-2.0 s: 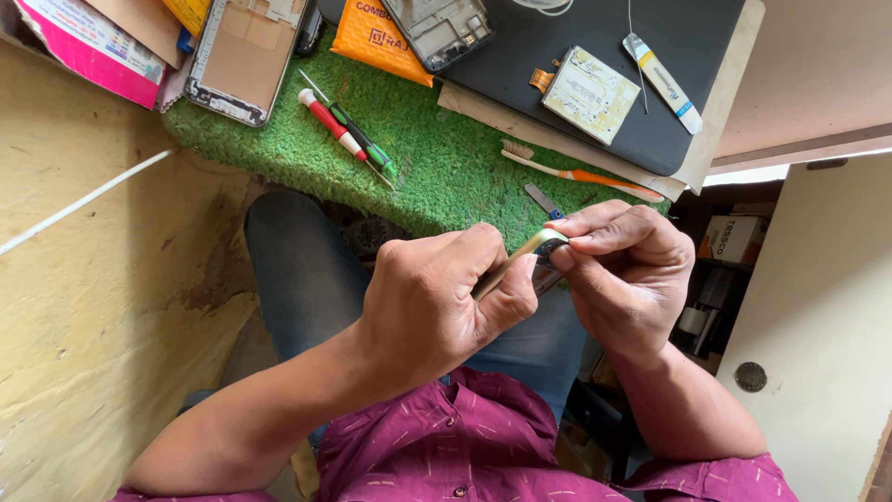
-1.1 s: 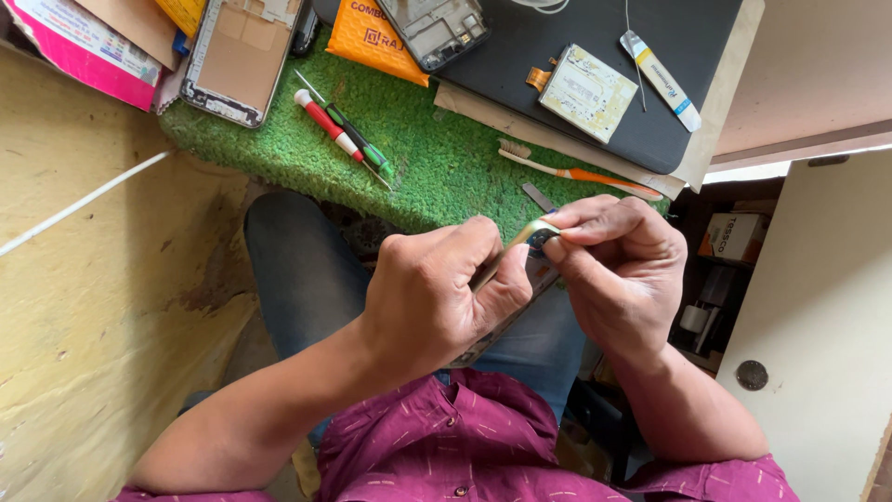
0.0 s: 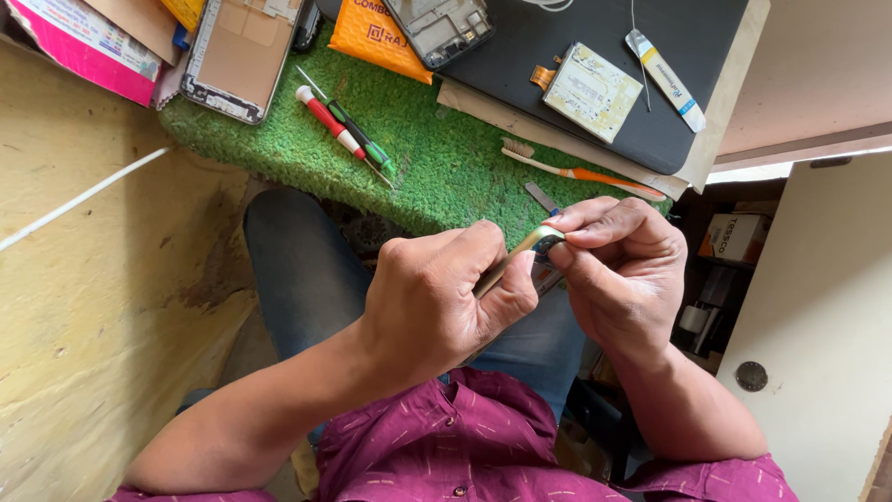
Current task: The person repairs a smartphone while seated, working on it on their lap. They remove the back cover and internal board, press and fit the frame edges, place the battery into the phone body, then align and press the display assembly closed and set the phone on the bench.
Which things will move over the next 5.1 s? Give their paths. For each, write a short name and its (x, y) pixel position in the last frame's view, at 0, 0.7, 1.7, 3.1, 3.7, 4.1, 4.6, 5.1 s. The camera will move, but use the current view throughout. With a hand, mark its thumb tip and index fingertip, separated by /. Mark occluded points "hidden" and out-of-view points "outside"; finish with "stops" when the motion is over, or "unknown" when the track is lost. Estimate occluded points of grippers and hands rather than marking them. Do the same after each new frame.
pale green smartphone frame with circuit boards: (507, 282) (520, 283) (536, 262) (553, 267) (556, 265) (551, 265) (546, 266) (543, 265)
left hand: (528, 259)/(481, 274) (534, 253)/(490, 270) (557, 265)/(537, 247) (562, 275)/(552, 249) (567, 272)/(560, 245) (561, 276)/(552, 247) (556, 274)/(545, 248) (552, 274)/(541, 248)
right hand: (559, 255)/(582, 251) (569, 253)/(591, 245) (573, 265)/(601, 259) (573, 266)/(602, 262) (576, 267)/(603, 260) (573, 266)/(596, 261) (571, 265)/(591, 260) (568, 265)/(586, 261)

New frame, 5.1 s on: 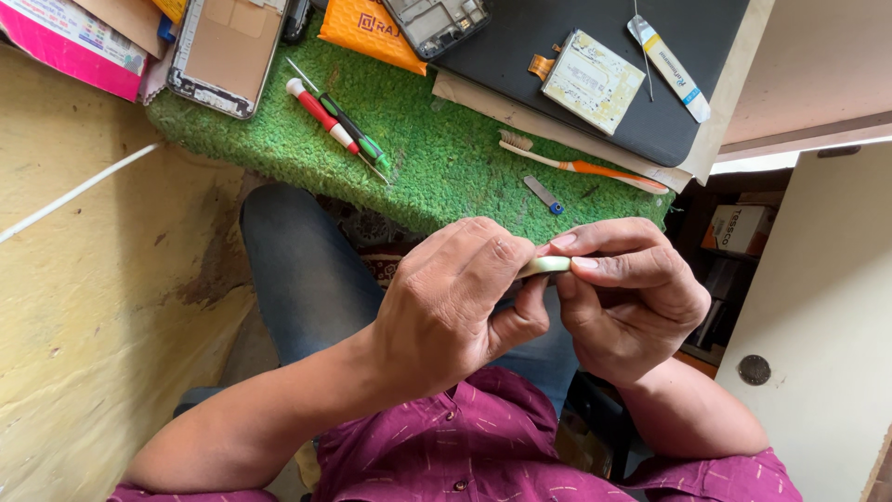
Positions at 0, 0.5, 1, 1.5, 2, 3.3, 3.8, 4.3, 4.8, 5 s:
pale green smartphone frame with circuit boards: (535, 273) (536, 272) (530, 270) (527, 278) (528, 282) (543, 295) (545, 294) (546, 296) (537, 297) (538, 298)
left hand: (545, 284)/(533, 257) (546, 285)/(537, 255) (529, 282)/(519, 254) (526, 293)/(518, 259) (529, 299)/(521, 262) (538, 310)/(532, 281) (541, 311)/(537, 279) (541, 311)/(541, 277) (528, 307)/(530, 273) (531, 308)/(529, 274)
right hand: (563, 272)/(582, 268) (559, 271)/(582, 268) (540, 276)/(552, 269) (536, 283)/(546, 280) (531, 288)/(548, 289) (537, 301)/(559, 301) (545, 296)/(561, 301) (547, 299)/(562, 301) (539, 300)/(552, 302) (538, 303)/(553, 305)

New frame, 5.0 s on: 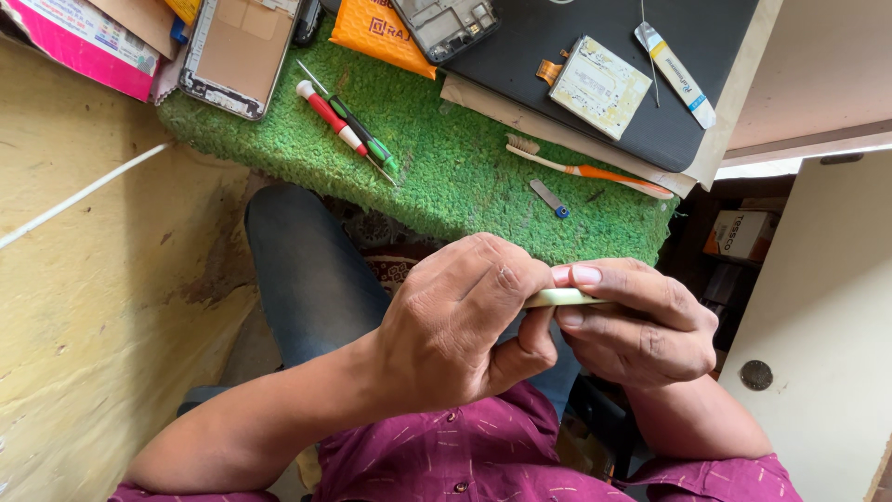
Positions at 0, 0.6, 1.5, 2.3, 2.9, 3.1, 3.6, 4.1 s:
pale green smartphone frame with circuit boards: (557, 298) (571, 301) (563, 302) (567, 278) (567, 270) (566, 272) (542, 265) (532, 246)
left hand: (552, 308)/(552, 275) (558, 309)/(569, 279) (548, 309)/(560, 276) (552, 294)/(552, 256) (555, 282)/(557, 245) (554, 285)/(558, 249) (559, 267)/(547, 235) (533, 260)/(518, 229)
right hand: (555, 304)/(570, 306) (567, 304)/(583, 307) (556, 304)/(572, 306) (572, 287)/(600, 252) (569, 278)/(574, 252) (567, 280)/(572, 256) (572, 251)/(570, 240) (589, 199)/(586, 182)

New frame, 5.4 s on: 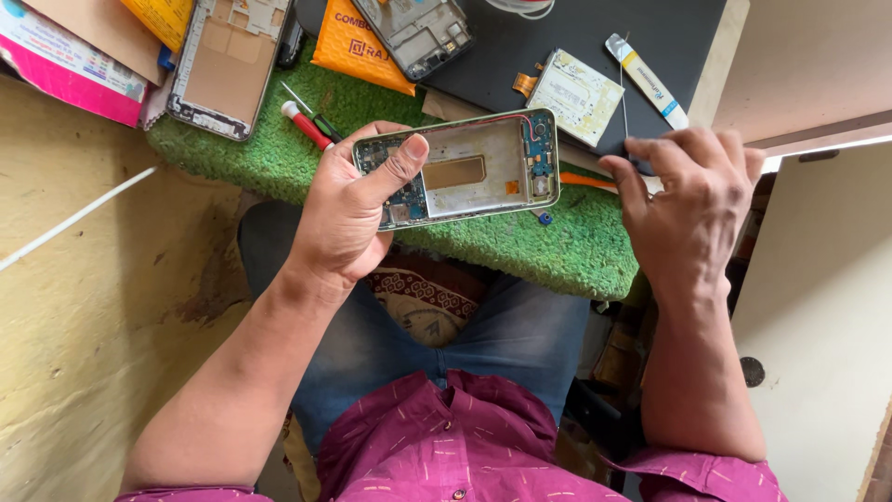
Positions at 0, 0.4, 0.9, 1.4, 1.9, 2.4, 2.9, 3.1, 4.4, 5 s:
pale green smartphone frame with circuit boards: (456, 170) (461, 194) (459, 213) (468, 251) (459, 252) (464, 248) (484, 265) (487, 266) (477, 271) (492, 276)
thin white antenna cable: (622, 92) (614, 105) (611, 129) (501, 227) (477, 225) (497, 224) (506, 234) (508, 233) (477, 238) (507, 251)
left hand: (414, 143)/(416, 141) (373, 122)/(419, 149) (387, 131)/(424, 164) (429, 156)/(466, 196) (425, 169)/(455, 197) (454, 198)/(458, 199) (483, 216)/(484, 221) (486, 218)/(487, 223) (459, 209)/(477, 221) (484, 235)/(493, 232)
right hand: (607, 162)/(633, 152) (615, 169)/(630, 179) (639, 169)/(649, 180) (564, 220)/(584, 224) (552, 237)/(567, 237) (556, 242)/(568, 238) (507, 247)/(515, 213) (519, 241)/(523, 228) (507, 236)/(515, 228) (515, 245)/(536, 240)

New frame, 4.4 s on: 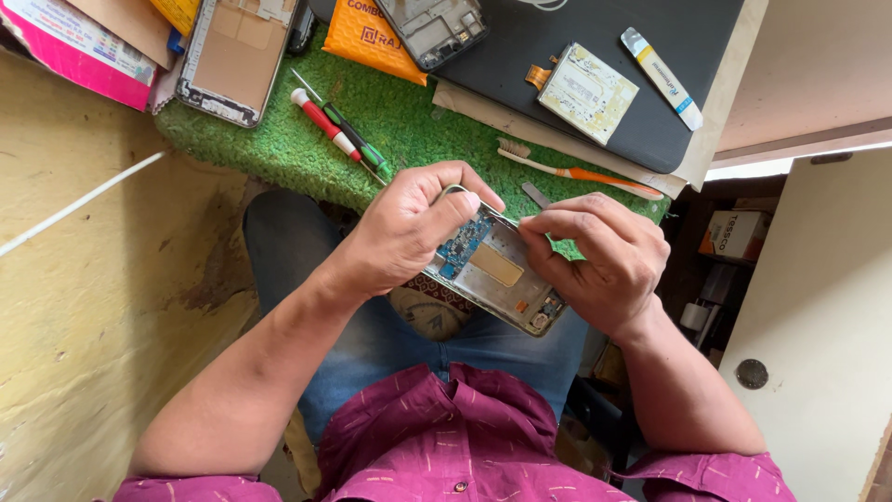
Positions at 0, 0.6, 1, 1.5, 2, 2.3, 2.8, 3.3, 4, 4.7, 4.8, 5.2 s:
thin white antenna cable: (510, 223) (524, 233) (518, 232) (525, 231) (524, 229) (526, 230) (528, 231) (525, 233) (524, 234) (519, 225) (520, 224) (523, 219)
left hand: (477, 199)/(494, 211) (501, 226)/(510, 223) (487, 221)/(504, 218) (488, 224)/(502, 221) (486, 224)/(500, 221) (490, 226)/(501, 221) (494, 229)/(502, 220) (493, 230)/(501, 222) (495, 231)/(495, 224) (499, 221)/(493, 216) (501, 221)/(495, 214) (506, 214)/(503, 207)
right hand: (525, 227)/(534, 219) (533, 237)/(556, 231) (531, 232)/(543, 227) (537, 235)/(544, 227) (534, 233)/(544, 226) (534, 233)/(545, 226) (536, 234)/(547, 227) (534, 237)/(544, 230) stops

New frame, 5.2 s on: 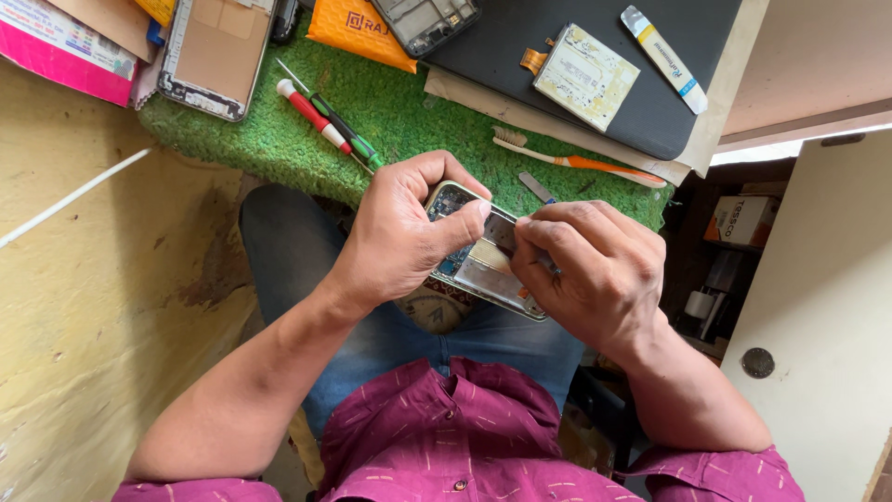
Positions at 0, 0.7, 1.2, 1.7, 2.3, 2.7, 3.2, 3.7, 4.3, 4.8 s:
pale green smartphone frame with circuit boards: (488, 252) (487, 251) (487, 253) (493, 261) (494, 268) stops
left hand: (489, 211)/(486, 203) (487, 221)/(485, 204) (487, 222)/(485, 208) (499, 238)/(493, 224) (504, 246)/(497, 232) stops

